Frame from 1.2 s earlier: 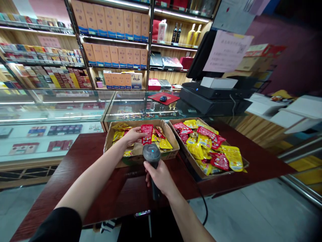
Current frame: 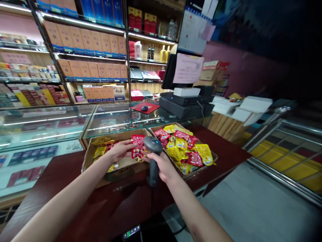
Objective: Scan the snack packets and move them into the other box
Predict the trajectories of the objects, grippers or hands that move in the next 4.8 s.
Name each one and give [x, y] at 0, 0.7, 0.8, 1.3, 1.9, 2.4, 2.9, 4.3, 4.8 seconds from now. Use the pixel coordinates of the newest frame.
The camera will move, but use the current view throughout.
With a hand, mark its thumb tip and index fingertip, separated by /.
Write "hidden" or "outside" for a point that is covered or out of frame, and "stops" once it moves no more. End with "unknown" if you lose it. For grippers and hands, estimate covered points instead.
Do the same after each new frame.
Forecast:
gray barcode scanner: [153, 158] [201, 151] [190, 151] [140, 158] [138, 158] [146, 152] [144, 149] [137, 181] [136, 181]
red snack packet: [138, 147] [184, 144] [184, 144] stops
left hand: [138, 144]/[139, 142] [178, 139]/[174, 137] [168, 141]/[165, 140] [116, 146]/[116, 143] [108, 145]/[109, 146] [123, 148]/[124, 147] [125, 143]/[127, 136] [129, 145]/[128, 144] [130, 145]/[130, 144]
right hand: [148, 155]/[148, 148] [195, 145]/[193, 141] [184, 147]/[184, 143] [134, 154]/[134, 151] [133, 155]/[132, 152] [142, 149]/[141, 146] [140, 146]/[137, 141] [126, 174]/[129, 183] [125, 176]/[129, 185]

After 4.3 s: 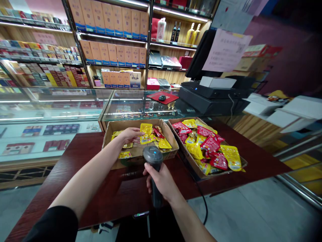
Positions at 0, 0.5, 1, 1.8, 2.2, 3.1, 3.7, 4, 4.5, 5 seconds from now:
gray barcode scanner: [155, 171] [154, 171] [156, 171] [212, 143] [225, 132] [188, 135] [165, 137] [168, 138] [167, 156] [157, 171]
yellow snack packet: [146, 133] [146, 133] [146, 133] [192, 129] [200, 127] stops
left hand: [146, 134]/[144, 132] [147, 134]/[146, 133] [147, 135]/[145, 133] [191, 130]/[188, 127] [195, 124]/[189, 120] [124, 136]/[125, 134] [142, 136]/[146, 125] [147, 131]/[148, 130] [147, 134]/[147, 133] [148, 135]/[148, 134]
right hand: [145, 163]/[146, 172] [144, 165]/[146, 173] [146, 164]/[148, 174] [206, 136]/[205, 131] [219, 126]/[217, 124] unknown

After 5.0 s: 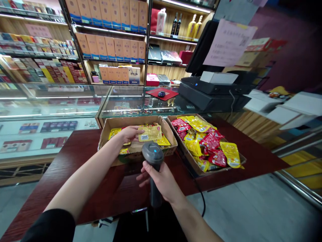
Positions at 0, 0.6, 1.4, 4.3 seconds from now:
gray barcode scanner: [154, 168] [153, 170] [174, 157] hidden
pale gold snack packet: [150, 132] [149, 132] [150, 133] [205, 121]
right hand: [144, 163]/[145, 163] [144, 164]/[145, 166] [168, 150]/[168, 146] unknown

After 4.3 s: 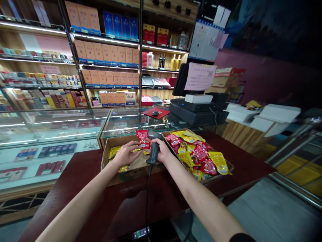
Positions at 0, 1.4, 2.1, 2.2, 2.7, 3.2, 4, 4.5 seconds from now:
gray barcode scanner: hidden [149, 167] [147, 169] [147, 169] [147, 169] [181, 149] [164, 139] [134, 148]
red snack packet: [143, 139] [139, 138] [139, 138] [139, 138] [139, 138] [165, 139] [208, 151] [208, 151]
left hand: [140, 151]/[143, 149] [140, 139]/[138, 138] [140, 139]/[137, 138] [140, 139]/[138, 138] [140, 139]/[138, 139] [167, 137]/[165, 139] [141, 136]/[140, 135] [125, 155]/[123, 152]

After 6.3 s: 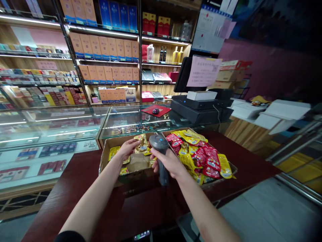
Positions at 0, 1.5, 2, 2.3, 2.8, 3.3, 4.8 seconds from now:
gray barcode scanner: [161, 156] [154, 177] [156, 171] [169, 158] [222, 147] [188, 146] [158, 152]
small gold snack packet: [141, 143] [143, 145] [143, 146] [149, 145] [197, 138] [202, 147] [202, 147]
left hand: [141, 142]/[141, 141] [143, 146]/[143, 144] [143, 146]/[143, 144] [151, 143]/[150, 141] [197, 129]/[194, 134] [159, 132]/[157, 138] [137, 147]/[136, 145]
right hand: [151, 149]/[151, 153] [143, 171]/[148, 179] [148, 168]/[149, 168] [161, 156]/[161, 151] [213, 142]/[212, 139] [181, 143]/[179, 140] [152, 147]/[151, 146]

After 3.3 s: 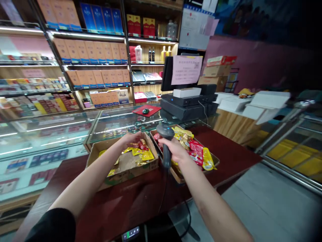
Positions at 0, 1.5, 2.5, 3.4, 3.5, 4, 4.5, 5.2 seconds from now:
gray barcode scanner: [166, 142] [141, 150] [127, 182] [127, 180] [129, 179] [170, 151] [200, 133] [141, 158]
pale gold snack packet: hidden [127, 148] [129, 147] [128, 148] [129, 148] [151, 142] [181, 131] [181, 131]
left hand: [142, 132]/[142, 137] [121, 148]/[122, 146] [122, 147]/[124, 145] [123, 148]/[124, 145] [122, 148]/[125, 145] [144, 140]/[146, 139] [166, 126]/[166, 127] [114, 151]/[113, 148]
right hand: [159, 140]/[159, 138] [135, 146]/[135, 145] [114, 177]/[119, 181] [115, 175]/[121, 181] [116, 174]/[121, 179] [164, 145]/[165, 141] [194, 129]/[192, 129] [133, 151]/[135, 152]

